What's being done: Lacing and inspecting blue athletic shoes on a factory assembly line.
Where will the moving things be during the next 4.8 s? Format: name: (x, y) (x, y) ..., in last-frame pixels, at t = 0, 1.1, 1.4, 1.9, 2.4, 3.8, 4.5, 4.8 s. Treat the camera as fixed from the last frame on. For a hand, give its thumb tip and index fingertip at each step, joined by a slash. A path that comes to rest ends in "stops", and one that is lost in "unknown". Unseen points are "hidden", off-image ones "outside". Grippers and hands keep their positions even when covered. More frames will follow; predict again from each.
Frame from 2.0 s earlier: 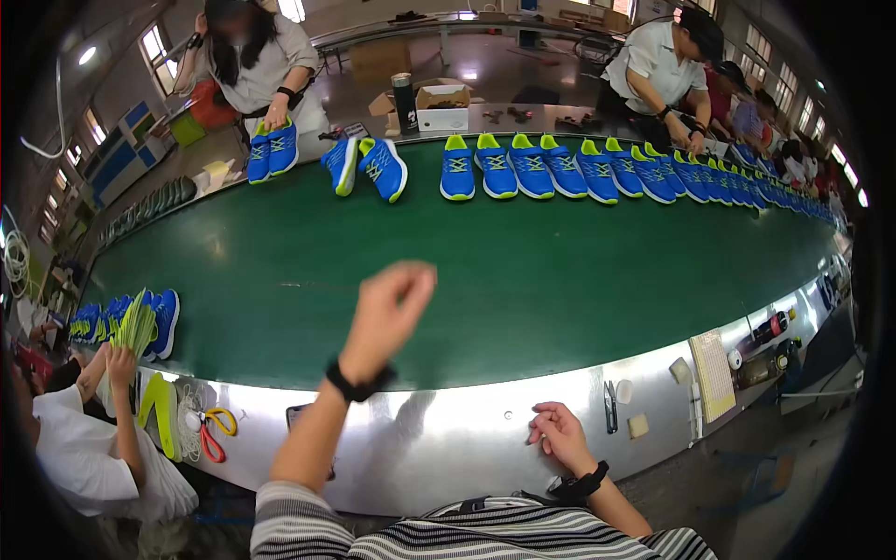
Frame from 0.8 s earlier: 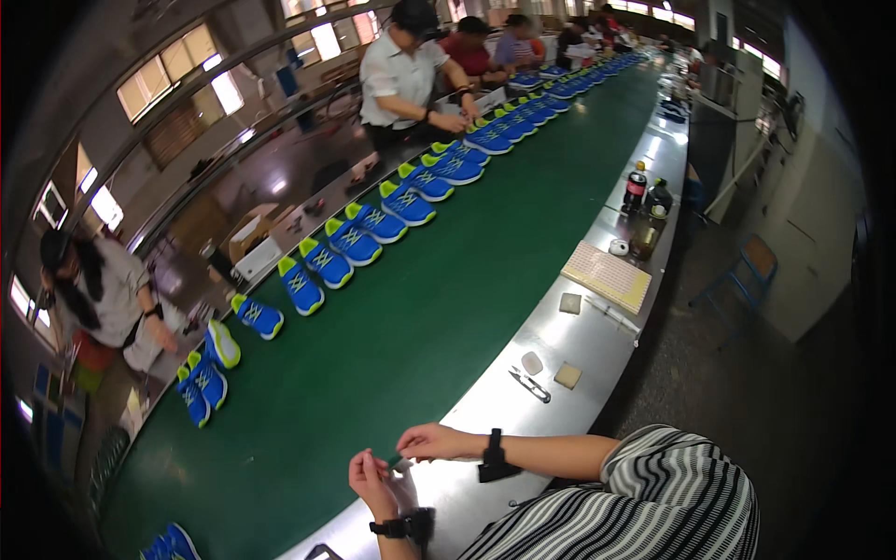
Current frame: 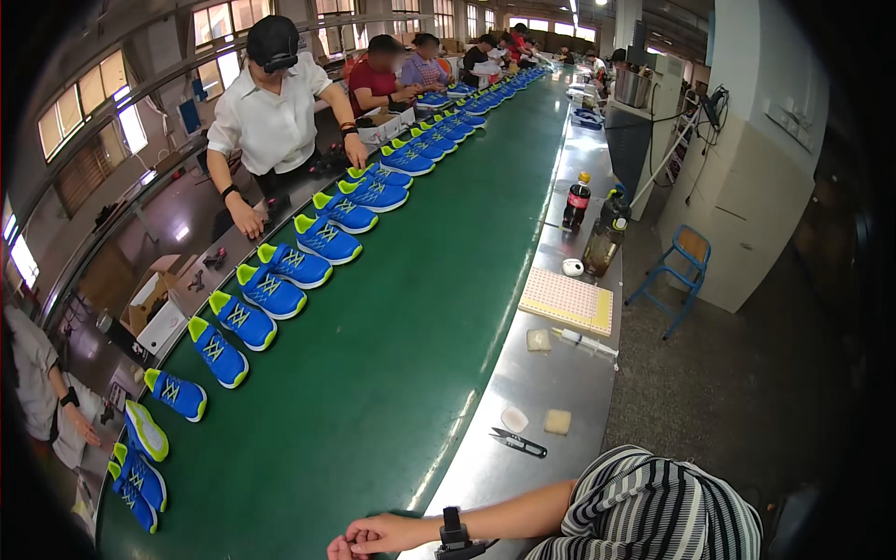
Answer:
left hand: (341, 543)/(345, 535) (334, 555)/(336, 550) (331, 559)/(335, 553) outside/(334, 558) outside outside/(344, 553) outside/(357, 559) (394, 542)/(381, 545)
right hand: (355, 548)/(349, 542) outside/(344, 557) outside outside outside outside/(352, 553) outside/(358, 551) outside/(356, 524)

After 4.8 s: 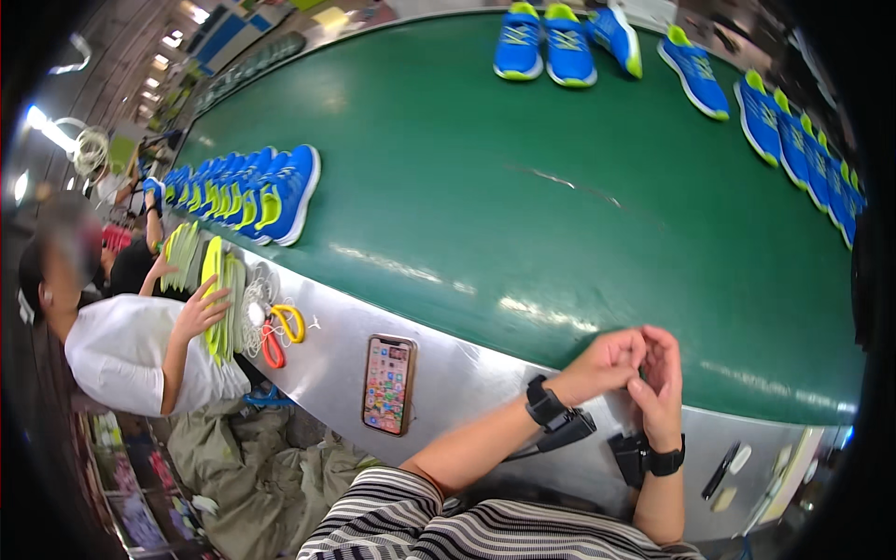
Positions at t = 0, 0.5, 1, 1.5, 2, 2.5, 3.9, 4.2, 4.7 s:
left hand: (634, 376)/(629, 364) (651, 380)/(637, 375) (646, 376)/(636, 377) (646, 375)/(644, 374) (646, 381)/(644, 379) (626, 374)/(621, 374) (650, 370)/(647, 372) (649, 374)/(645, 375) (644, 377)/(641, 378)
right hand: (627, 384)/(647, 326) (622, 372)/(627, 332) (619, 366)/(622, 334) (621, 361)/(623, 330) (621, 365)/(625, 334) (603, 368)/(612, 334) (630, 357)/(627, 335) (629, 358)/(626, 333) (623, 362)/(622, 338)

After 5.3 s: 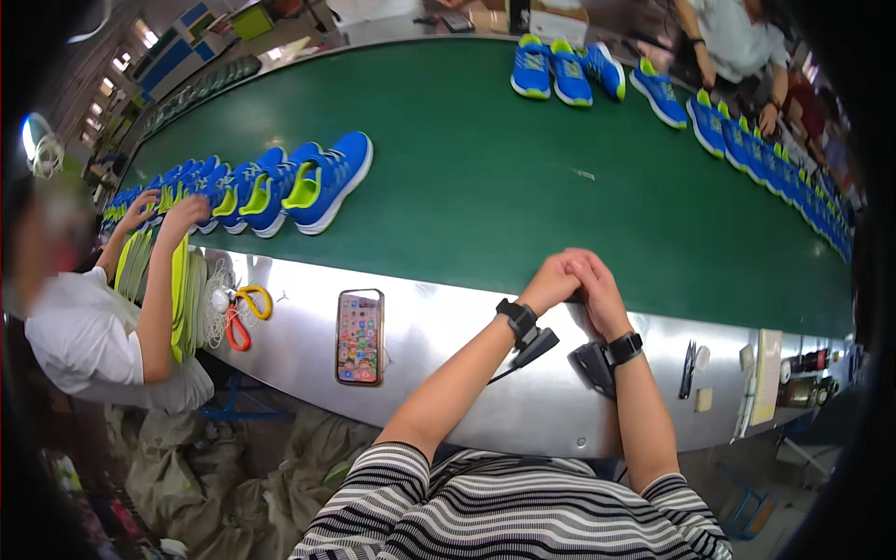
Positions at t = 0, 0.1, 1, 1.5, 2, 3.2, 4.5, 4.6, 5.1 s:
blue sneaker with lime lining: (330, 183) (330, 183) (332, 190) (573, 354) (589, 363) (575, 353) (495, 87) stops
blue sneaker with lime lining: (280, 189) (280, 189) (299, 180) (510, 348) (510, 347) (508, 334) (535, 89) stops
left hand: (586, 272)/(592, 267) (581, 274)/(585, 263) (319, 235)/(299, 214) (484, 410)/(473, 351) (478, 385)/(484, 352) (473, 359)/(483, 337) (441, 393)/(443, 390) (458, 402)/(461, 395) (404, 497)/(395, 484)
right hand: (574, 264)/(565, 257) (586, 267)/(577, 259) (552, 396)/(565, 352) (557, 390)/(594, 336) (595, 405)/(601, 360) (585, 390)/(616, 338) (577, 353)/(569, 323) (613, 417)/(603, 377) (597, 441)/(595, 404)

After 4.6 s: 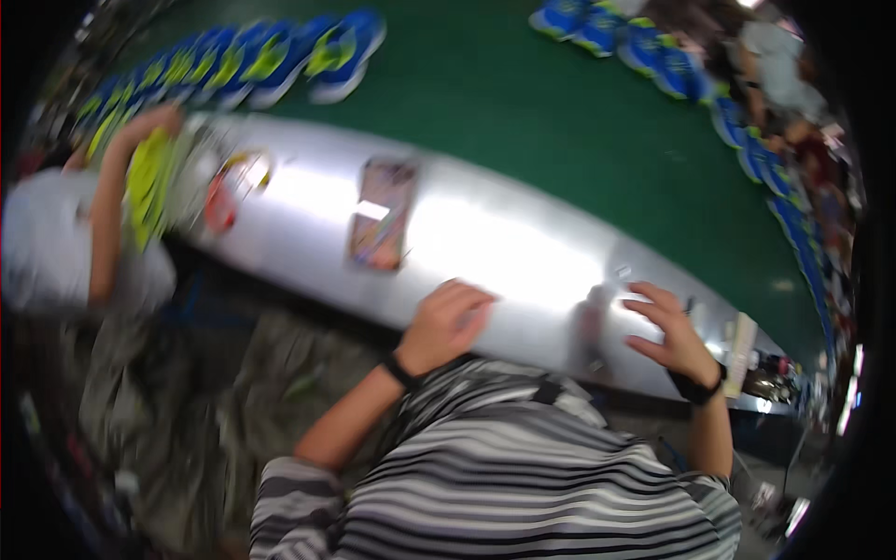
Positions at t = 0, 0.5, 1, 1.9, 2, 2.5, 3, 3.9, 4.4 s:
blue sneaker with lime lining: (344, 55) (344, 55) (344, 55) (344, 55) (344, 55) (344, 55) (344, 55) (344, 55) (452, 71)
blue sneaker with lime lining: (284, 62) (284, 62) (284, 62) (284, 62) (284, 62) (284, 62) (284, 62) (284, 62) (388, 80)
stool with wooden seat: hidden hidden hidden (477, 441) (476, 448) (467, 425) (477, 389) (518, 401) hidden
left hand: (487, 308)/(490, 301) (381, 424)/(370, 408) (411, 436)/(405, 420) (450, 423)/(447, 402) (454, 429)/(452, 410) (450, 405)/(446, 389) (473, 374)/(462, 360) (382, 89)/(353, 89) (419, 84)/(399, 79)
right hand: (631, 346)/(627, 304) (596, 376)/(604, 334) (595, 374)/(599, 340) unknown

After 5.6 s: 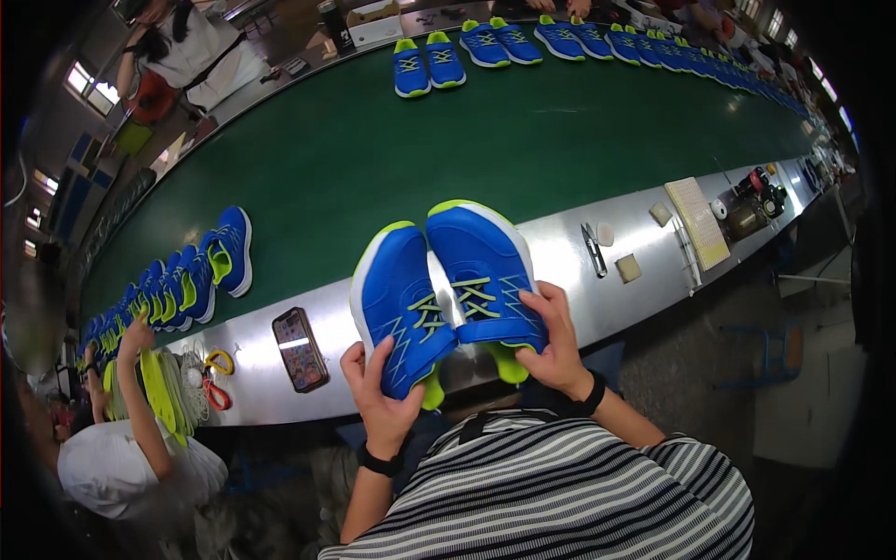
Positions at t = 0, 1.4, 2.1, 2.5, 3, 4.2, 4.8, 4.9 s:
blue sneaker with lime lining: (487, 284) (414, 307) (382, 76) stops
blue sneaker with lime lining: (400, 308) (450, 372) (411, 56) stops
blue sneaker with lime lining: (232, 252) (232, 252) (232, 252) (232, 252) (272, 242) (491, 294) (489, 275) (481, 273)
blue sneaker with lime lining: (200, 284) (200, 284) (200, 284) (200, 284) (222, 268) (419, 324) (394, 305) (388, 305)
left hand: (418, 382)/(377, 334) (394, 368)/(393, 353) (400, 361)/(405, 354) (275, 278)/(250, 263) (263, 278)/(245, 273) (415, 365)/(409, 337) (407, 375)/(383, 337) (406, 376)/(376, 338)
right hand: (519, 351)/(526, 286) (457, 348)/(446, 330) (346, 38)/(360, 26) (527, 363)/(518, 335) (546, 353)/(542, 330) (509, 327)/(494, 299) (530, 336)/(527, 285) (522, 339)/(525, 280)

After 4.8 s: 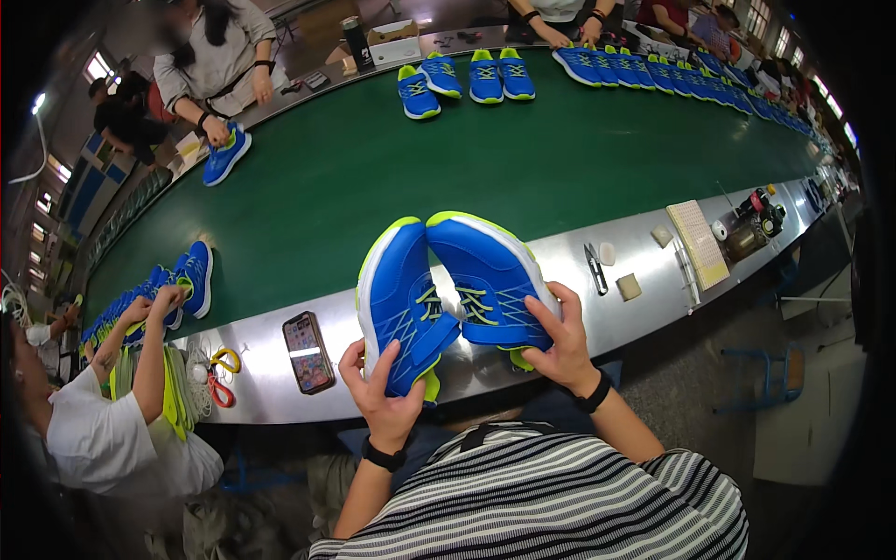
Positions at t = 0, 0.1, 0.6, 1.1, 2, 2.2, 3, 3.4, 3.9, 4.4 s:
blue sneaker with lime lining: (493, 287) (485, 284) (471, 288) (477, 308) (361, 93) stops
blue sneaker with lime lining: (402, 308) (396, 308) (412, 305) (423, 324) (386, 80) stops
blue sneaker with lime lining: (196, 277) (196, 277) (196, 277) (196, 277) (196, 277) (196, 277) (196, 277) (196, 277) (247, 255) (224, 271)
left hand: (410, 379)/(389, 340) (409, 380)/(383, 340) (396, 329)/(377, 304) (387, 351)/(397, 340) (398, 365)/(401, 362) (404, 361)/(407, 359) (410, 364)/(408, 361) (353, 321)/(350, 313) (255, 292)/(234, 287) (238, 304)/(219, 295)
right hand: (530, 346)/(528, 297) (522, 349)/(526, 292) (484, 307)/(493, 263) (458, 350)/(450, 345) (374, 74)/(383, 61) (461, 292)/(454, 266) (495, 374)/(495, 343) (497, 369)/(497, 339) (498, 371)/(497, 344) (493, 373)/(492, 346)

